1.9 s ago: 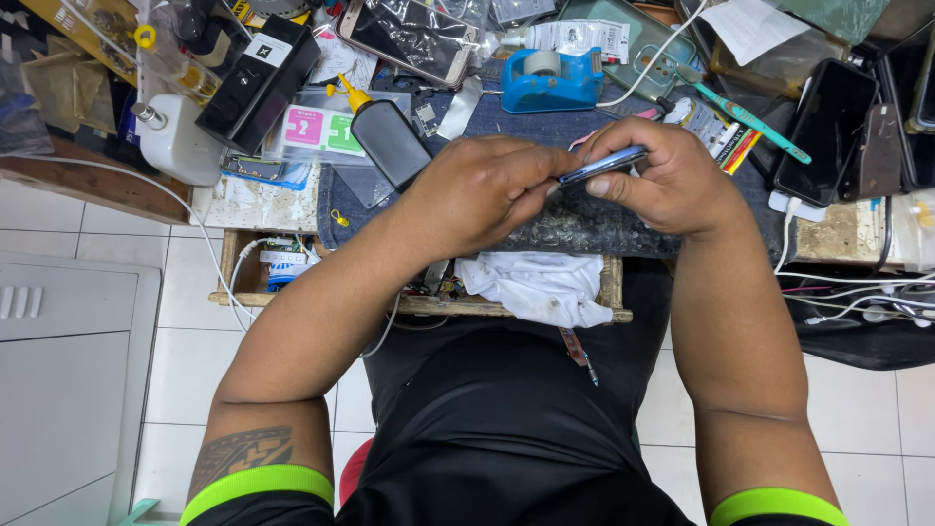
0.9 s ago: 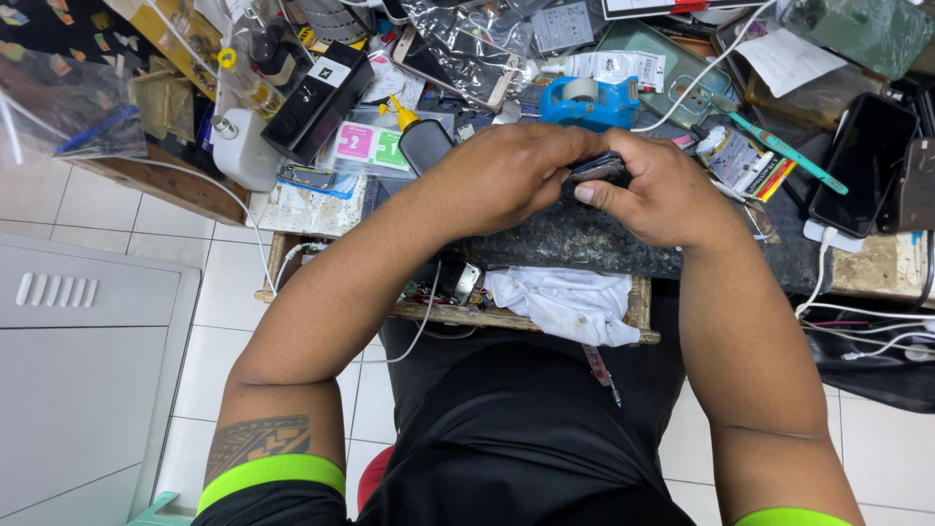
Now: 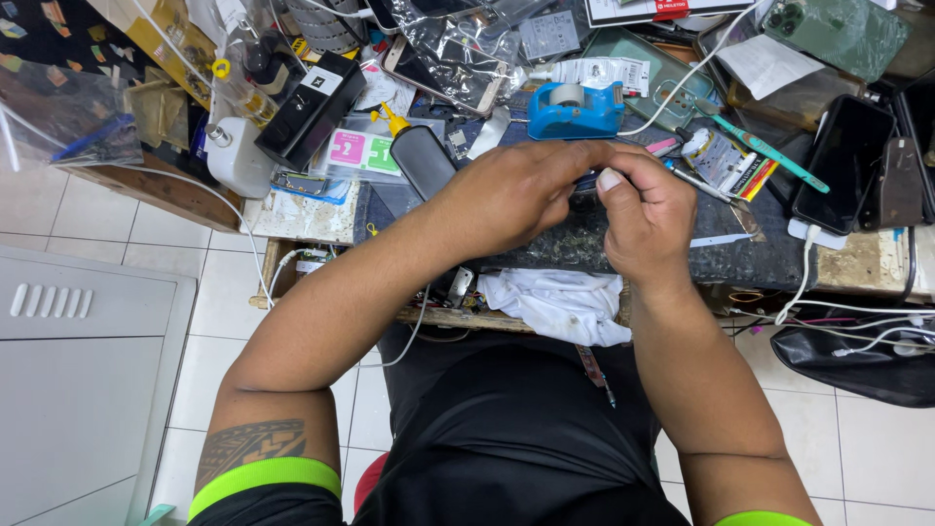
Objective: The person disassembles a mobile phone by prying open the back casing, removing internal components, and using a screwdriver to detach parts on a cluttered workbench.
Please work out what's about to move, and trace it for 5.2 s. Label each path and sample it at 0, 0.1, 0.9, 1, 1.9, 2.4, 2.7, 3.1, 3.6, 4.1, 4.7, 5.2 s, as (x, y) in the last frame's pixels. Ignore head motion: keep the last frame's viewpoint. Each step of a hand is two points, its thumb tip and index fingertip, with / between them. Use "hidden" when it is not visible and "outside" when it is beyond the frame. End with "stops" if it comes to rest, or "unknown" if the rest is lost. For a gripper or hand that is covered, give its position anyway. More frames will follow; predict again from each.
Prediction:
phone body with exposed battery: (587, 183) (592, 187) (623, 218) (628, 220) (627, 233) (649, 264) (644, 261) (614, 159) (580, 173) (549, 182) (537, 191) (551, 208)
dark blue phone back cover: (587, 175) (592, 176) (626, 148) (639, 146) (622, 195) (645, 223) (644, 233) (596, 130) (544, 189) (487, 217) (486, 243) (505, 248)
left hand: (561, 194)/(610, 147) (567, 189)/(610, 148) (573, 165)/(570, 147) (585, 163)/(585, 143) (558, 258)/(571, 168) (552, 271)/(608, 160) (555, 270)/(601, 171) (542, 208)/(534, 125) (535, 211)/(523, 182) (456, 199)/(488, 228) (455, 251)/(475, 250) (481, 276)/(493, 290)
right hand: (607, 178)/(595, 155) (611, 180)/(599, 151) (678, 202)/(646, 178) (689, 209)/(645, 181) (687, 216)/(640, 183) (681, 236)/(642, 222) (680, 225)/(646, 210) (669, 212)/(671, 197) (564, 244)/(561, 202) (572, 193)/(553, 175) (557, 190)/(550, 173) (597, 199)/(588, 179)

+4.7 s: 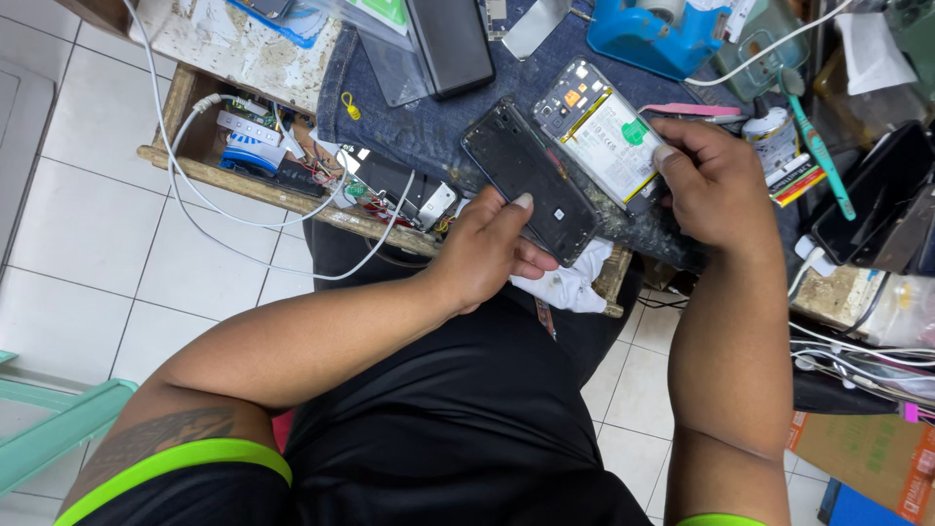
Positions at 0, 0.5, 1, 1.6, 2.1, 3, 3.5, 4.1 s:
phone body with exposed battery: (602, 134) (610, 160) stops
dark blue phone back cover: (529, 183) (550, 188) (556, 217) stops
silver screwdriver with red cap: (704, 198) (704, 198) (704, 198) (696, 196) (831, 277) (855, 324) (848, 313) (723, 259)
pink tweezers: (691, 110) (691, 110) (691, 110) (691, 110) (744, 125) (747, 169) (748, 191) (748, 191)
flat silver tweezers: (757, 254) (757, 254) (757, 254) (757, 254) (757, 254) (757, 254) (833, 236) (741, 231)
black bottle with yellow nozzle: (447, 35) (447, 35) (447, 35) (447, 35) (447, 35) (447, 35) (447, 35) (421, 45)
left hand: (527, 199)/(542, 200) (535, 230)/(535, 246) (460, 240)/(477, 231) (578, 214)/(584, 200) (757, 120)/(745, 113) (840, 208)/(848, 203) (796, 230)/(796, 219) (486, 211)/(518, 132)
right hand: (660, 153)/(653, 127) (723, 185)/(725, 159) (870, 345)/(887, 342) (752, 233)/(772, 231) (862, 325)/(869, 331) (878, 371)/(881, 374) (871, 365)/(879, 367) (766, 259)/(779, 261)

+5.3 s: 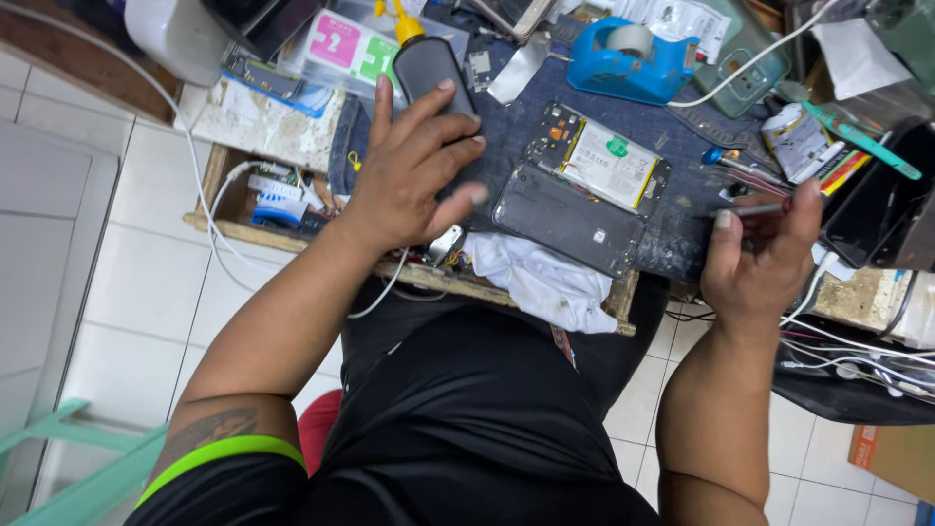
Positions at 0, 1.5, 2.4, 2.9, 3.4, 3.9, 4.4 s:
phone body with exposed battery: (599, 159) (569, 191) (575, 190) (572, 182) (581, 176) stops
silver screwdriver with red cap: (757, 209) (589, 142) (609, 132) (598, 134) (623, 125) stops
black bottle with yellow nozzle: (431, 80) (380, 92) stops
left hand: (484, 192)/(479, 146) (574, 168)/(585, 147) (574, 167)/(579, 138) (574, 156)/(582, 143) (528, 109)/(538, 102) (533, 118)/(546, 115) (540, 155)/(555, 150)
right hand: (730, 219)/(806, 195) (562, 150)/(603, 114) (583, 148)/(629, 100) (590, 142)/(628, 99) (594, 144)/(653, 93) (591, 147)/(650, 91) (597, 146)/(660, 94)

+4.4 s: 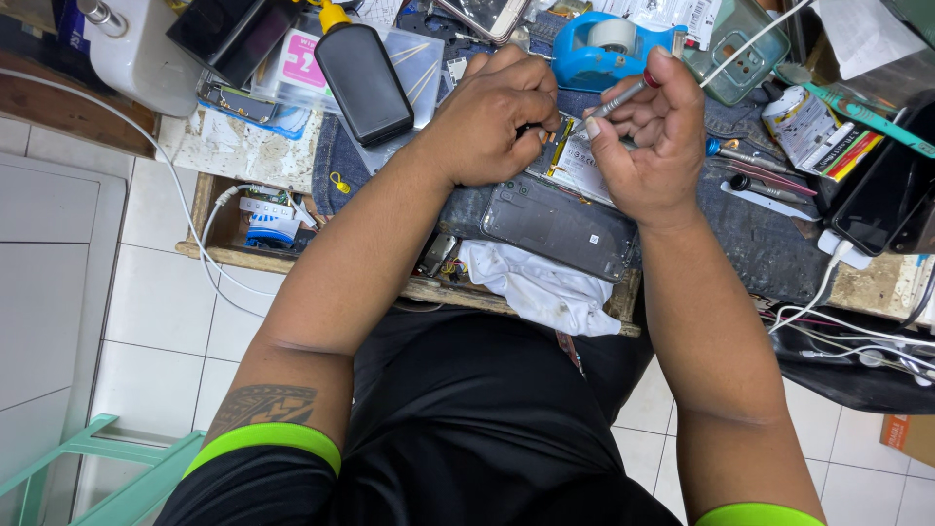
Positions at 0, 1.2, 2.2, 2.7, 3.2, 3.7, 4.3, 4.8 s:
silver screwdriver with red cap: (617, 101) (605, 108) (638, 88) (672, 71) (657, 80) (625, 87) (606, 82) (597, 78)
left hand: (532, 139)/(547, 133) (531, 140)/(544, 135) (544, 148)/(543, 137) (554, 137)/(550, 132) (549, 137)/(545, 130) (494, 131)/(495, 108) (490, 143)/(496, 143) (558, 73)/(562, 55)
right hand: (591, 126)/(654, 66) (589, 128)/(645, 73) (609, 108)/(689, 45) (635, 94)/(729, 34) (623, 102)/(709, 41) (598, 110)/(659, 46) (596, 100)/(633, 36) (584, 91)/(610, 30)

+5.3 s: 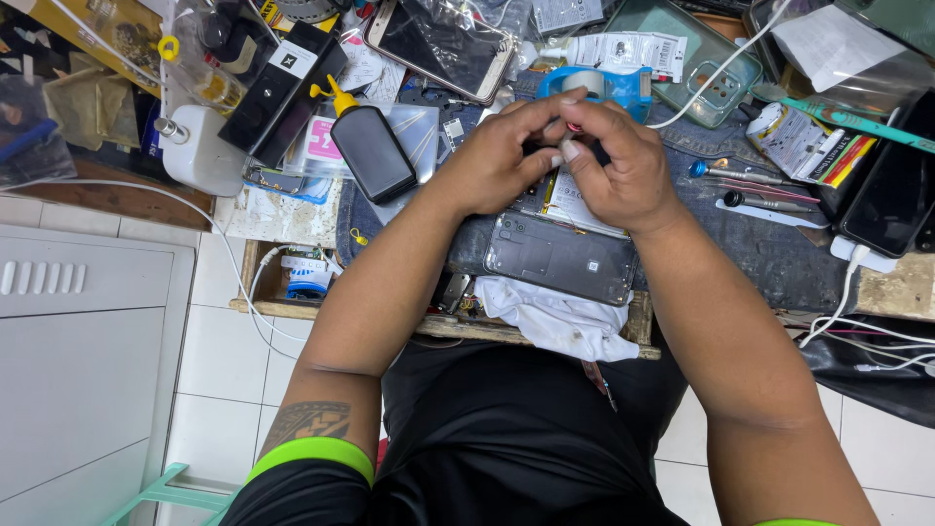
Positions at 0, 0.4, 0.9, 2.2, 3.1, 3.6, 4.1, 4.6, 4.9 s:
silver screwdriver with red cap: (570, 134) (579, 131) (575, 131) (603, 123) (597, 109) (594, 108) (572, 107) (568, 97) (549, 116)
left hand: (556, 164)/(576, 91) (567, 166)/(573, 95) (558, 166)/(564, 98) (564, 153)/(595, 85) (538, 160)/(561, 122) (496, 171)/(508, 145) (481, 186)/(500, 158) (488, 129)/(488, 108) (514, 105)/(517, 86)
right hand: (558, 149)/(563, 107) (565, 144)/(577, 103) (563, 150)/(581, 104) (585, 156)/(623, 106) (583, 129)/(627, 62) (573, 131)/(616, 67) (557, 127)/(581, 66) (546, 117)/(578, 49) (539, 139)/(542, 78)

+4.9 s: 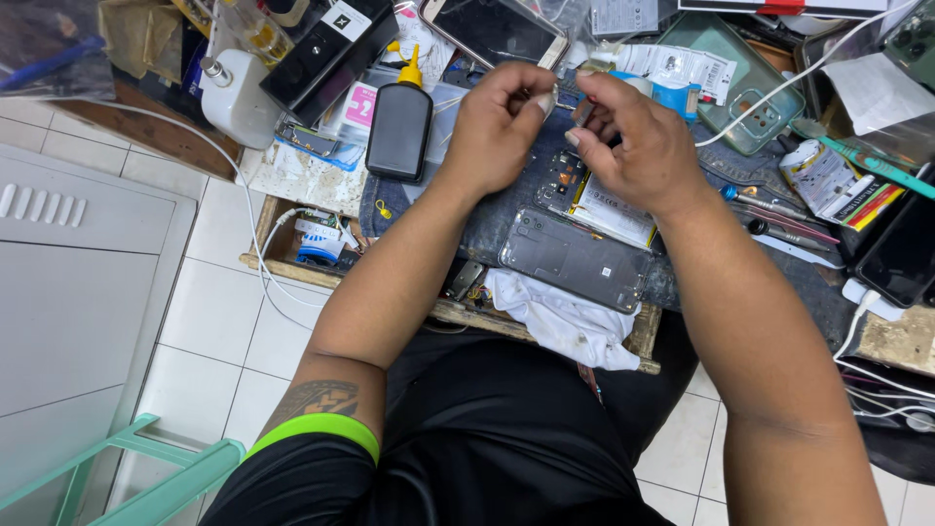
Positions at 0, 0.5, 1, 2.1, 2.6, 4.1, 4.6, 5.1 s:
phone body with exposed battery: (596, 200) (598, 205) (574, 165) (577, 172) (578, 172) (590, 186) stops
silver screwdriver with red cap: (584, 114) (604, 118) (588, 104) (575, 114) (581, 114) (611, 102) (601, 104) (601, 100)
left hand: (550, 97)/(556, 78) (568, 152)/(588, 112) (592, 246)/(606, 232) (591, 252)/(602, 237) (591, 249)/(599, 234) (496, 188)/(501, 131) (477, 178)/(464, 130) (467, 155)/(470, 137)
right hand: (570, 136)/(585, 74) (587, 125)/(597, 75) (571, 120)/(601, 63) (563, 123)/(578, 80) (565, 124)/(588, 83) (587, 119)/(623, 64) (580, 117)/(617, 67) (577, 109)/(618, 63)

